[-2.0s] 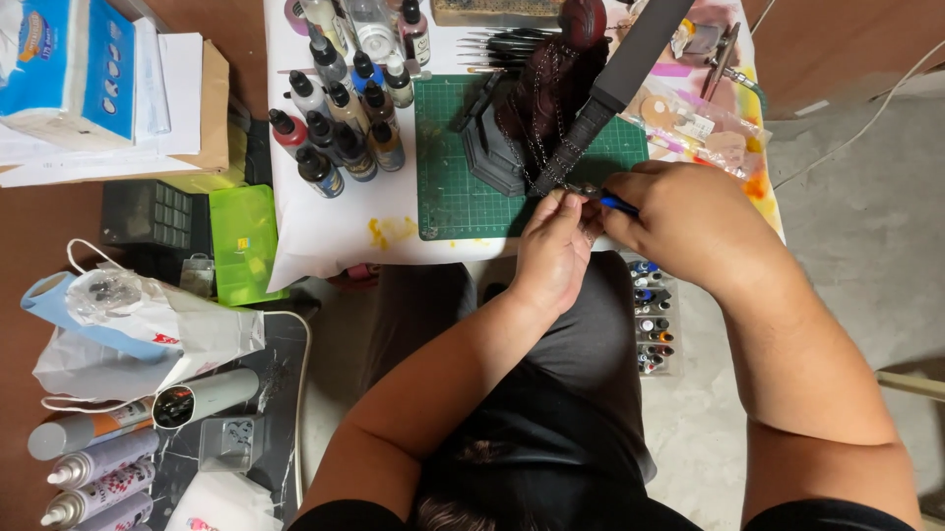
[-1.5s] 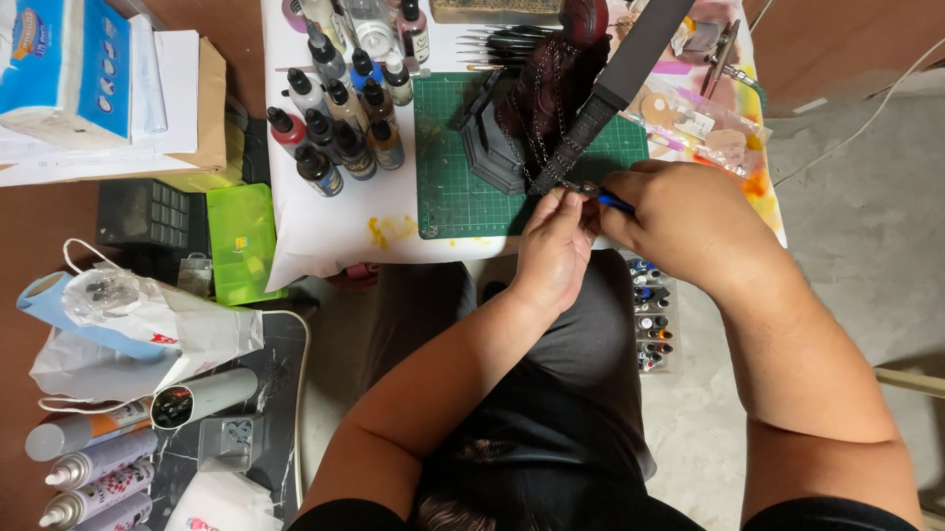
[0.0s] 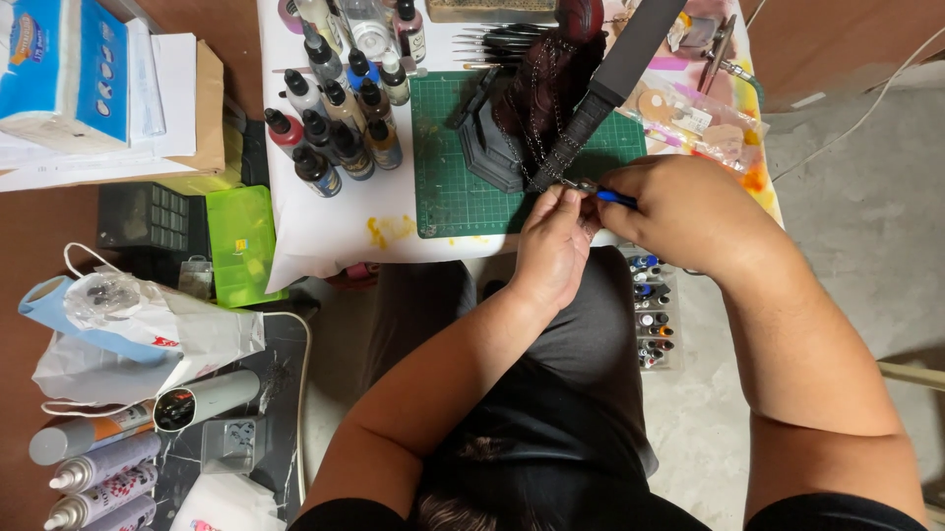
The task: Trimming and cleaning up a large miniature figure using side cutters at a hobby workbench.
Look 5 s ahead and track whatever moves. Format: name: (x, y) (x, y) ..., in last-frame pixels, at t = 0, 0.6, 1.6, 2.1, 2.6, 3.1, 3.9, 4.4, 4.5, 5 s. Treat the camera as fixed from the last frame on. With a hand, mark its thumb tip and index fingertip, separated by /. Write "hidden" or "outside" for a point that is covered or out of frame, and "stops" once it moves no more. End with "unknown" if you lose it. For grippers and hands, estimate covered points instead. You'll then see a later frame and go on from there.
blue-handled side cutters: (608, 195) (599, 197) (604, 202) (594, 208) (590, 206) (579, 209) stops
left hand: (571, 189)/(583, 191) (571, 190)/(580, 192) (574, 192)/(581, 191) (568, 208)/(569, 204) (564, 198)/(562, 192) (550, 194)/(547, 191) (556, 192)/(544, 196) (547, 184)/(534, 173) (551, 183)/(529, 164) (537, 179)/(520, 160)
right hand: (605, 212)/(605, 195) (597, 218)/(608, 186) (589, 205)/(599, 182) (581, 209)/(583, 193) (580, 207)/(583, 191) (568, 210)/(572, 193) (566, 209)/(574, 190) (569, 209)/(575, 191) (569, 210)/(575, 192) (561, 215)/(570, 195)

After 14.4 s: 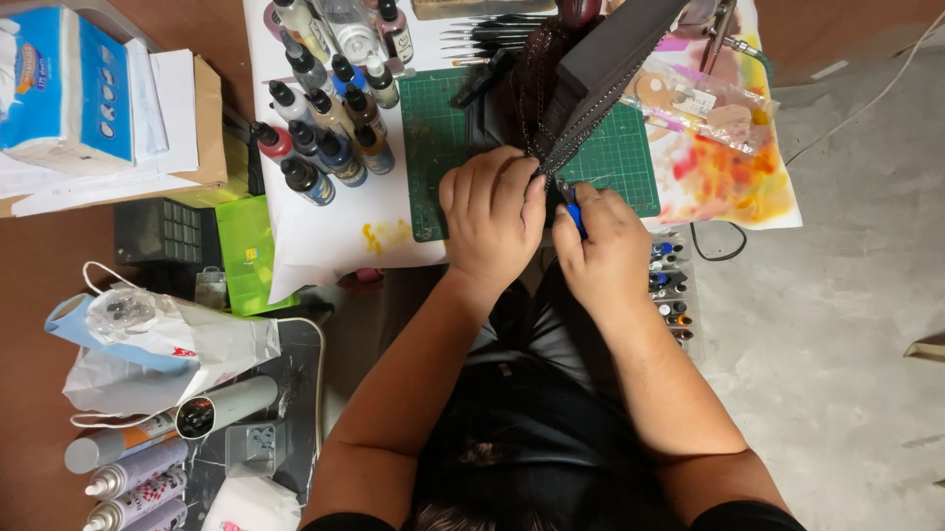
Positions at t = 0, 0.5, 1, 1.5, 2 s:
left hand: (544, 179)/(534, 161) (535, 169)/(542, 166) (533, 165)/(544, 165) (526, 175)/(560, 163) (537, 168)/(555, 167)

